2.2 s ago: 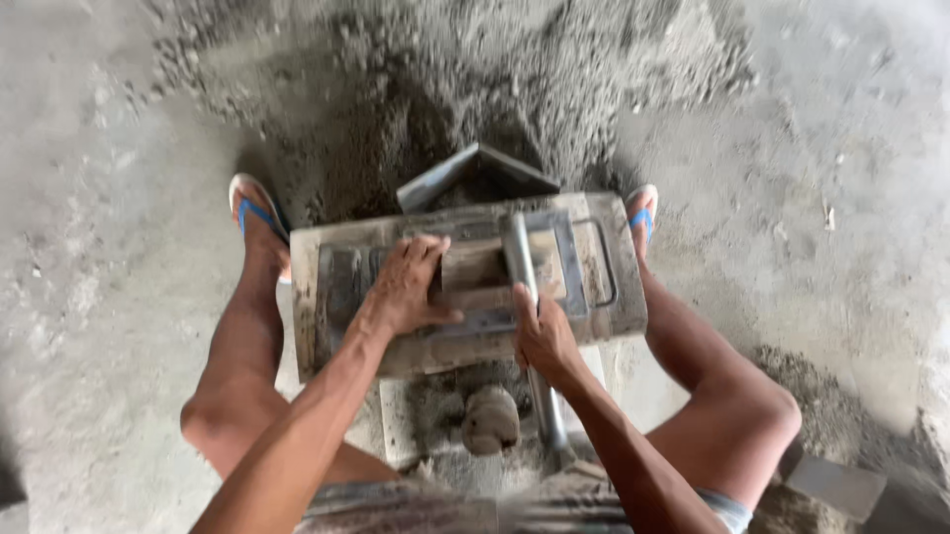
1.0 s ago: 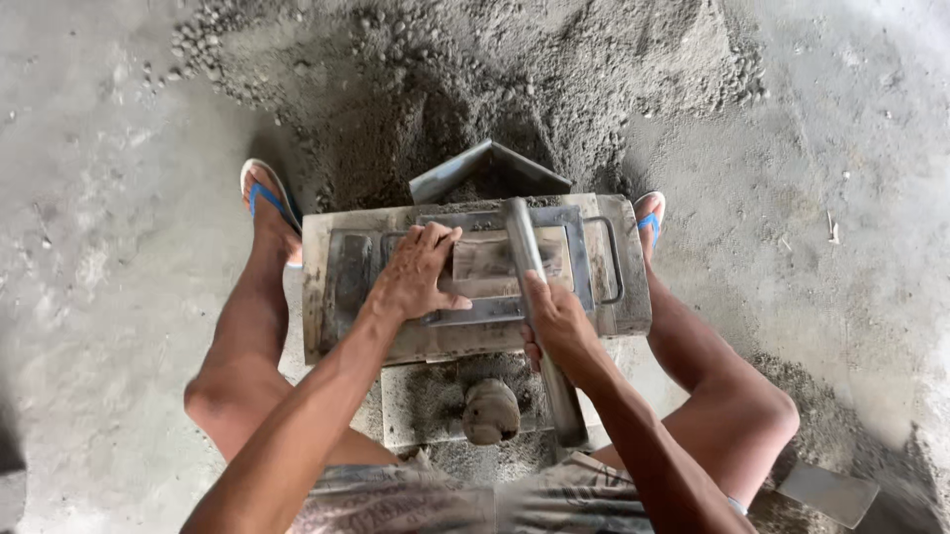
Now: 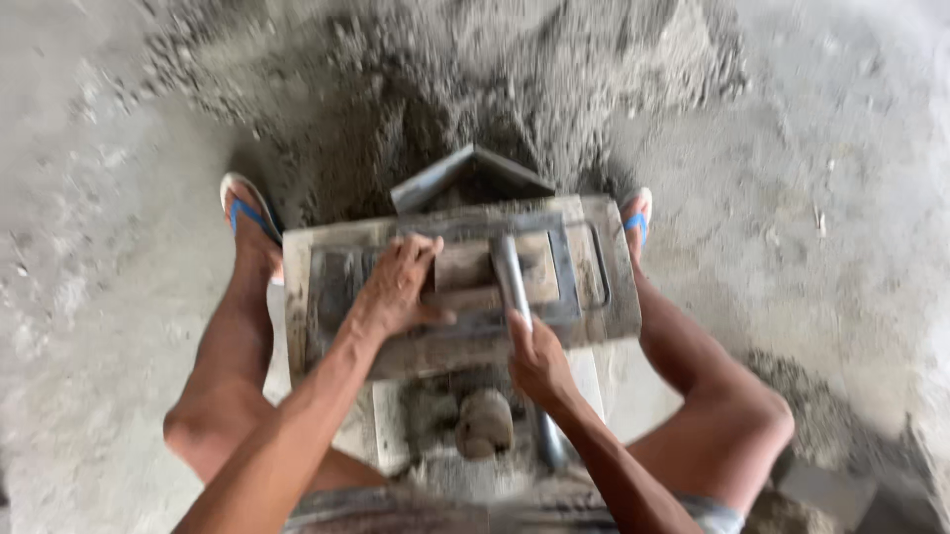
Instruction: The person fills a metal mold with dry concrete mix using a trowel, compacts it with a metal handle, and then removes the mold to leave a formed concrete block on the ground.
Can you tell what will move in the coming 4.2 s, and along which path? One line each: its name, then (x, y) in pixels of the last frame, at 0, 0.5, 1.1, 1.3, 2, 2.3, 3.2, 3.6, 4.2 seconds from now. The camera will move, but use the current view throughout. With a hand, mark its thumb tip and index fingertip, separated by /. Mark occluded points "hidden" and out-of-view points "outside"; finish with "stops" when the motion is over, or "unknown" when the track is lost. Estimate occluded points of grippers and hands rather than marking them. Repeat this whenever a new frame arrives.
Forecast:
metal pipe handle: (527, 344) (594, 260) (581, 253) stops
wooden press block: (482, 271) (494, 265) (491, 266) (487, 263) (434, 242) (227, 279) (237, 467) (237, 467) hidden
left hand: (450, 318)/(439, 241) (511, 298)/(502, 246) (504, 280)/(497, 253) (493, 282)/(485, 248) (432, 283)/(415, 229) (204, 333)/(149, 288) (179, 393)/(147, 386) (463, 239)/(458, 205) (473, 309)/(454, 262)
right hand: (519, 310)/(515, 341) (593, 272)/(602, 273) (536, 291)/(526, 242) (526, 290)/(511, 241) (453, 271)/(431, 224) (219, 311)/(160, 282) (124, 417)/(60, 415) (514, 255)/(502, 229) (507, 260)/(525, 229)

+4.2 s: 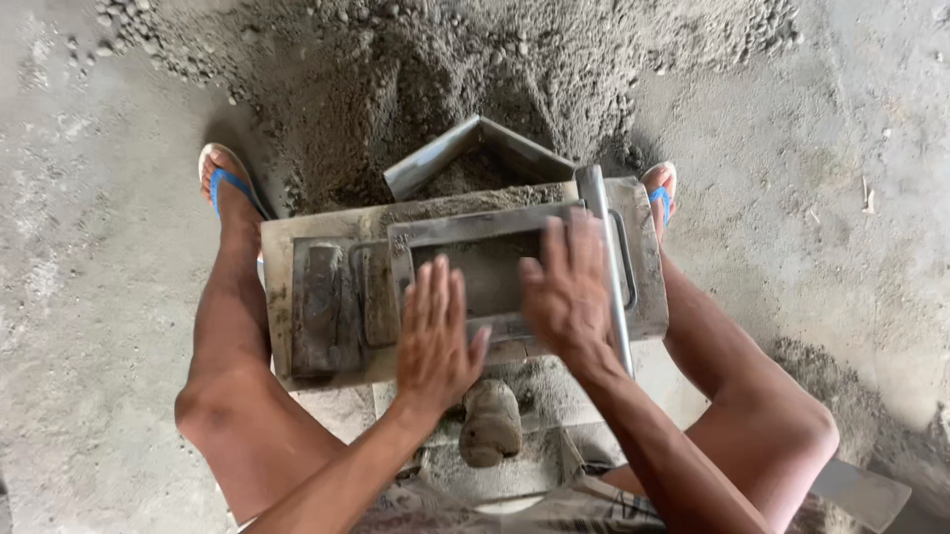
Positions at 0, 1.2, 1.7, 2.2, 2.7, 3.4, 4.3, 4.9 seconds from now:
flat metal trowel plate: (861, 491) (861, 491) (862, 502) (717, 468) (791, 491) (836, 296) (626, 208) (552, 275)
left hand: (485, 328)/(462, 272) (884, 336)/(881, 313) (947, 456)/(919, 437) (944, 488)/(916, 469) (943, 459)/(928, 443) (728, 235)/(734, 201) (351, 268)/(358, 222) (426, 268)/(427, 226)
right hand: (524, 266)/(546, 228) (868, 352)/(863, 341) (868, 509)/(862, 512) (706, 460)/(693, 457) (771, 485)/(763, 491) (795, 329)/(811, 339) (631, 248)/(647, 223) (560, 281)/(598, 250)

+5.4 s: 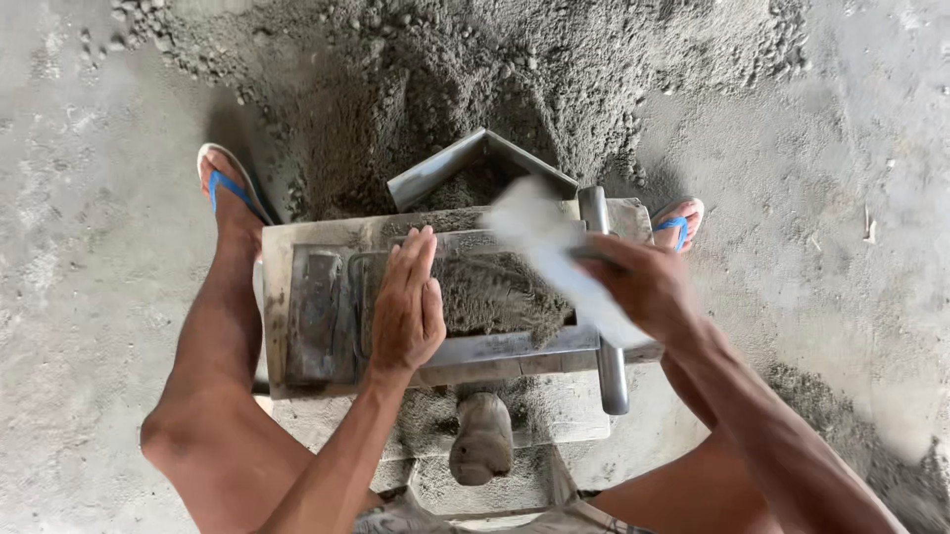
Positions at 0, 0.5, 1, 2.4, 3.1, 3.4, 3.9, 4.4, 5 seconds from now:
flat metal trowel plate: (561, 264) (581, 301) (432, 314) (593, 295) (517, 319) (607, 309) outside (732, 493) outside
left hand: (428, 283)/(436, 240) (418, 291)/(422, 246) (303, 306)/(308, 255) (423, 293)/(428, 249) (396, 296)/(407, 250) (433, 296)/(447, 249) (855, 398)/(868, 365) outside/(915, 487) (841, 438)/(826, 405)
right hand: (573, 274)/(578, 263) (579, 305)/(600, 286) (446, 320)/(474, 304) (585, 304)/(615, 297) (516, 323)/(555, 290) (613, 310)/(647, 285) outside (737, 518)/(741, 517) (862, 469)/(832, 447)

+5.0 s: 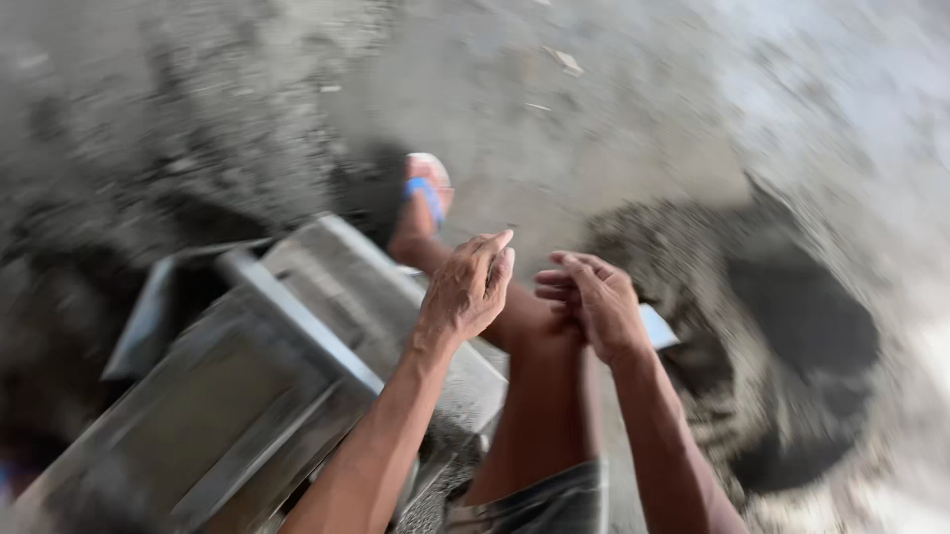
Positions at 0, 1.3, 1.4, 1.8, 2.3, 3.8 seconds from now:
metal pipe handle: (301, 323) (265, 321) (274, 316) (278, 311) (301, 349) outside
dark metal press lid: hidden (130, 413) (184, 386) (221, 369) (223, 367) (212, 375)
left hand: (507, 261)/(508, 242) (125, 437)/(86, 420) (180, 411)/(145, 385) (239, 383)/(199, 358) (245, 382)/(202, 331) (190, 453)/(121, 395)
right hand: (566, 268)/(550, 266) (320, 311)/(344, 317) (330, 308)/(351, 317) (334, 306)/(350, 309) (361, 329)/(369, 307) (120, 423)/(160, 433)

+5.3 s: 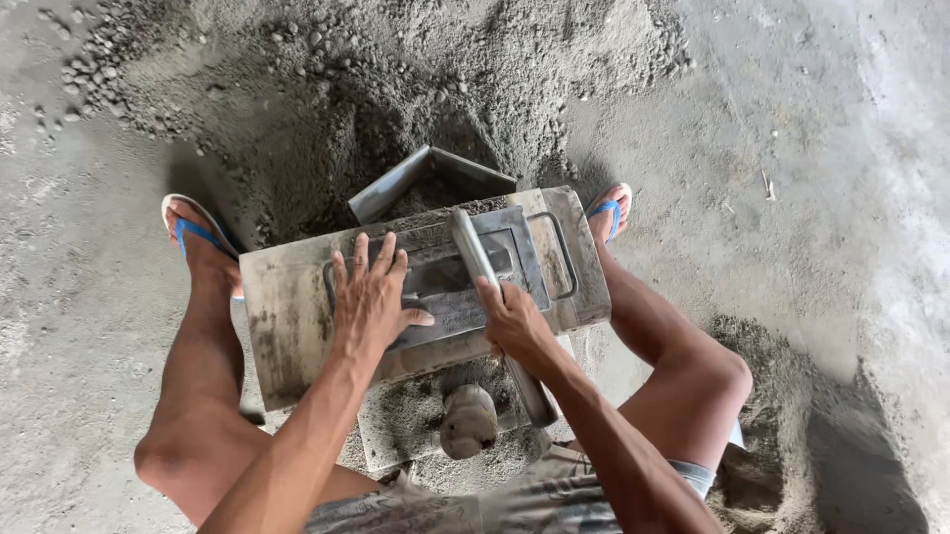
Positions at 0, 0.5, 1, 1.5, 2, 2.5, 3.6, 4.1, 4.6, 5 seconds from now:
metal pipe handle: (500, 314) (487, 329) (591, 264) (573, 248) stops
rectangular metal mold with handles: (453, 282) (453, 282) (454, 296) (453, 277) (456, 276) (479, 394) (459, 397) stops
dark metal press lid: (453, 280) (453, 280) (453, 280) (452, 277) (450, 260) (476, 384) (485, 435) (494, 432) (281, 324) (270, 333)
left hand: (431, 329)/(402, 265) (433, 328)/(402, 265) (343, 266)/(331, 271) (338, 264)/(340, 283) (336, 250)/(339, 265) (387, 303)/(375, 315) (415, 412)/(415, 415) (517, 478)/(495, 424) (320, 327)/(275, 328) (305, 338)/(286, 345)
right hand: (483, 291)/(482, 323) (465, 321)/(478, 345) (583, 232)/(589, 254) (547, 225)/(549, 211) (521, 190)/(514, 194) (589, 365)/(583, 376) (586, 384)/(571, 368) (567, 453)/(554, 413) (309, 303)/(278, 277) (381, 298)/(362, 273)

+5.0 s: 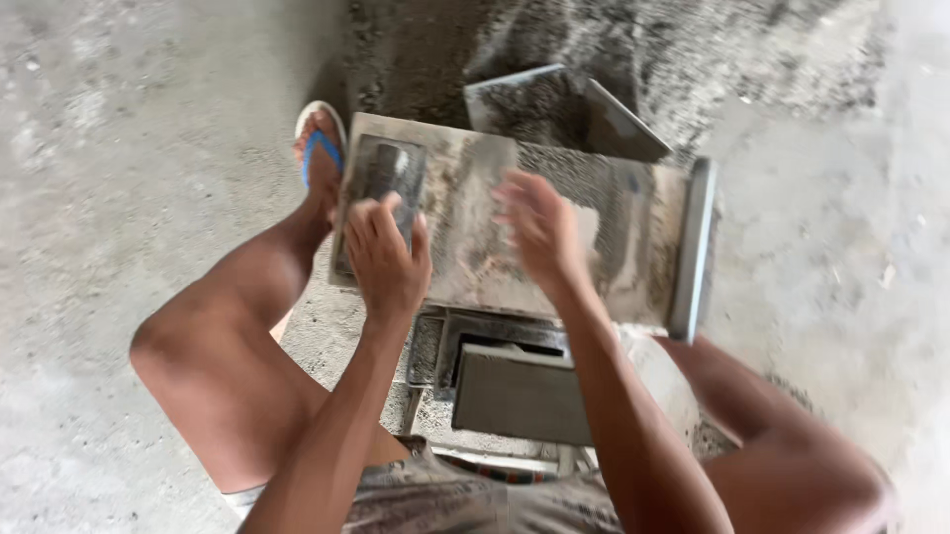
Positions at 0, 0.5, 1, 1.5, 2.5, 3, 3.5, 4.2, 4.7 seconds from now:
formed concrete block: (522, 396) (543, 412) (534, 261) hidden hidden outside outside outside outside
thin rectangular base plate: hidden hidden hidden hidden hidden outside outside (8, 256) outside
left hand: (424, 225)/(397, 225) (498, 338)/(500, 362) (391, 201)/(444, 215) unknown
right hand: (523, 217)/(512, 182) (634, 377)/(592, 379) (639, 194)/(592, 207) unknown

